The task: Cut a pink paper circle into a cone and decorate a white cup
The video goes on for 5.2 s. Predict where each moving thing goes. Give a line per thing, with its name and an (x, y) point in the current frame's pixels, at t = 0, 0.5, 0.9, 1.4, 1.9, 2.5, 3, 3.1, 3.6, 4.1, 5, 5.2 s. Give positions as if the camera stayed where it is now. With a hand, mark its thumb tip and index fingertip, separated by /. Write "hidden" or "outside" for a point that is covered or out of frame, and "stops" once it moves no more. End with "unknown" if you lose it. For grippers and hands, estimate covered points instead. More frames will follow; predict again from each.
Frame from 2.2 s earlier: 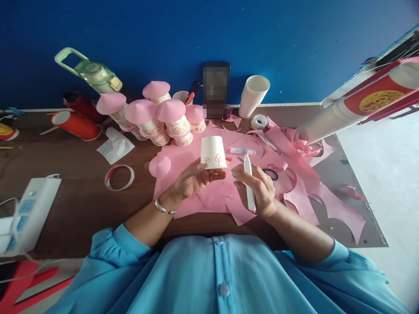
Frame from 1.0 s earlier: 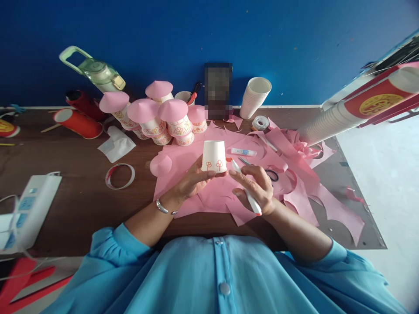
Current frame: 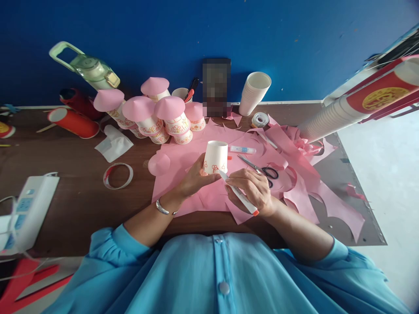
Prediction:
white marker with red end: (239, 193) (240, 191) (242, 190) (246, 187) (241, 192) (239, 193) (241, 191) (243, 193) (248, 192) (242, 196) stops
right hand: (229, 183)/(225, 183) (229, 182)/(225, 180) (233, 180)/(229, 181) (235, 180)/(233, 177) (230, 184)/(228, 183) (227, 184)/(224, 184) (232, 182)/(227, 180) (233, 182)/(229, 183) (236, 183)/(234, 185) (232, 185)/(228, 185) stops

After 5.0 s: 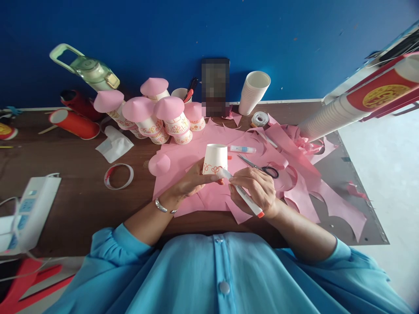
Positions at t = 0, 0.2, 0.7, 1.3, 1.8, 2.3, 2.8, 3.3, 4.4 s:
left hand: (225, 178)/(223, 173) (224, 178)/(223, 172) (213, 168)/(218, 159) (221, 177)/(223, 164) (221, 177)/(223, 164) (222, 177)/(223, 164) (222, 176)/(223, 167) (214, 168)/(220, 161) (221, 177)/(224, 164)

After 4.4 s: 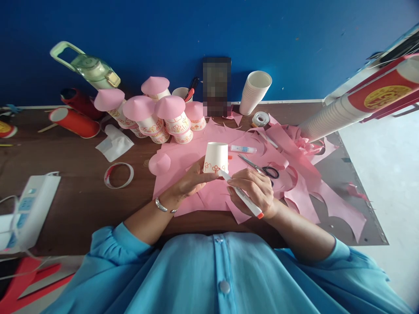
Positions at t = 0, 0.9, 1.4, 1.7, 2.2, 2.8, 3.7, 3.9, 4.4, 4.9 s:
left hand: (222, 177)/(225, 164) (221, 176)/(224, 164) (213, 165)/(220, 157) (218, 171)/(222, 160) (221, 175)/(222, 164) (224, 176)/(225, 165) (212, 166)/(220, 160) (212, 168)/(221, 159) (222, 176)/(222, 168) (226, 177)/(224, 168)

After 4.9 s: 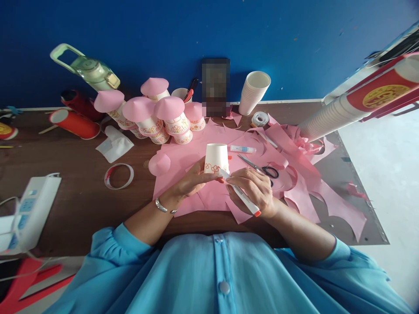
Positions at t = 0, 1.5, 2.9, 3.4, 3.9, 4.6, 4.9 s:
white paper cup with red drawings: (217, 160) (209, 153) (219, 162) (216, 170) stops
white marker with red end: (240, 193) (246, 187) (234, 151) (247, 144) (242, 147) (258, 163) (233, 143)
red marker cap: (230, 157) hidden hidden (236, 149) (228, 154) (210, 134) (210, 141)
left hand: (225, 177)/(223, 169) (207, 168)/(215, 161) (225, 179)/(219, 156) (208, 167)/(208, 147) (214, 155)/(212, 147) (217, 138)/(214, 137) (215, 144)/(215, 140)
right hand: (230, 183)/(226, 184) (235, 188)/(229, 174) (229, 157)/(225, 155) (234, 152)/(232, 149) (228, 157)/(226, 155) (251, 164)/(253, 147) (235, 142)/(228, 142)

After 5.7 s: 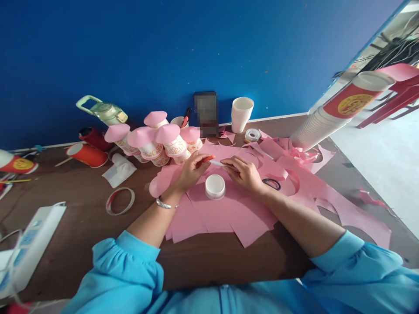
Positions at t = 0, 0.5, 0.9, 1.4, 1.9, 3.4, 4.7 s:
white marker with red end: (224, 165) (221, 166) (226, 160) (222, 165) (221, 163) (218, 154) (221, 152)
white marker with orange end: (262, 153) (262, 153) (262, 153) (262, 153) (262, 153) (252, 146) (221, 162)
left hand: (211, 161)/(214, 158) (217, 167)/(220, 168) (207, 158)/(205, 157) (204, 157)/(202, 152) (208, 160)/(204, 157) (207, 162)/(209, 161) (213, 162)/(215, 160)
right hand: (225, 166)/(219, 164) (220, 168)/(215, 164) (226, 163)/(223, 160) (224, 167)/(219, 164) (226, 166)/(219, 163) (255, 147)/(257, 149) (220, 152)/(211, 141)

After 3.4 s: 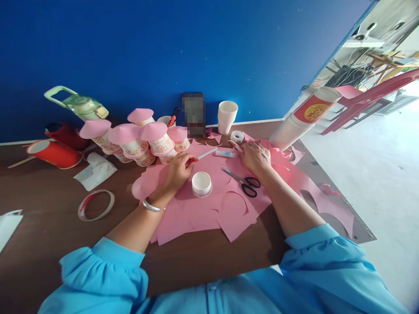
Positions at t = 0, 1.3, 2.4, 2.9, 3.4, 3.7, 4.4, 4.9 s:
white paper cup with red drawings: (202, 184) (202, 184) (202, 184) (202, 184) (202, 184) (202, 184) (202, 184) (198, 171)
white marker with orange end: (237, 147) (209, 161) (206, 160) (213, 154) (220, 150) (247, 137) (227, 150) (245, 139)
orange marker cap: hidden (194, 161) (191, 159) (195, 159) (203, 161) (199, 162) (210, 166) (210, 166)
left hand: (194, 162)/(196, 161) (200, 162)/(203, 159) (198, 160)/(199, 157) (199, 158)/(202, 156) (205, 162)/(208, 162) (202, 165)/(203, 161) (201, 184)/(204, 159) (192, 171)/(201, 163)
right hand: (239, 148)/(241, 150) (207, 152)/(198, 141) (215, 149)/(208, 146) (213, 153)/(211, 152) (225, 141)/(222, 147) (250, 129)/(250, 134) (224, 149)/(218, 146) (241, 136)/(240, 142)

